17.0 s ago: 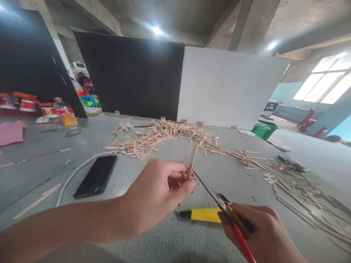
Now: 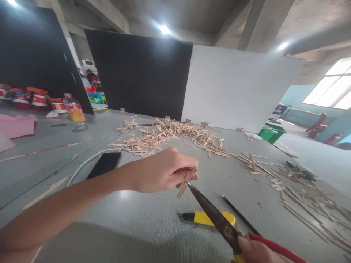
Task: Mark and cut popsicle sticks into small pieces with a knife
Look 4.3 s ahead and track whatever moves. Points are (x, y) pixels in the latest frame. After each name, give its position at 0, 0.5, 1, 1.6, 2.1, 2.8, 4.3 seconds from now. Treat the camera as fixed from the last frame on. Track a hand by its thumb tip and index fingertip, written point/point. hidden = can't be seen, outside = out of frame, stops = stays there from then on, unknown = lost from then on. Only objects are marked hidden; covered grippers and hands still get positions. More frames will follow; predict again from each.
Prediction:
red and yellow scissors: hidden (224, 200) (230, 194) (227, 193) (227, 193) (228, 193) (241, 184)
marked popsicle stick: (183, 187) (184, 169) (186, 181) (181, 180) (183, 181) hidden hidden
yellow utility knife: (206, 218) (206, 218) (206, 218) (206, 218) (206, 218) (206, 218) (211, 188)
left hand: (198, 177)/(184, 189) (191, 150)/(179, 163) (197, 168)/(195, 175) (192, 168)/(191, 168) (192, 168)/(192, 168) (192, 166)/(192, 165) (231, 225)/(216, 229)

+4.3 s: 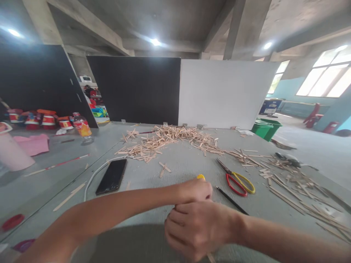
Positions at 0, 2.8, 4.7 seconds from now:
yellow utility knife: (201, 178) (161, 168) hidden
plain popsicle stick: (211, 257) (187, 197) (176, 154)
left hand: (218, 204)/(206, 207) (167, 164)/(166, 161) unknown
right hand: (172, 237)/(175, 234) (198, 200)/(198, 208) (178, 159)/(178, 155)

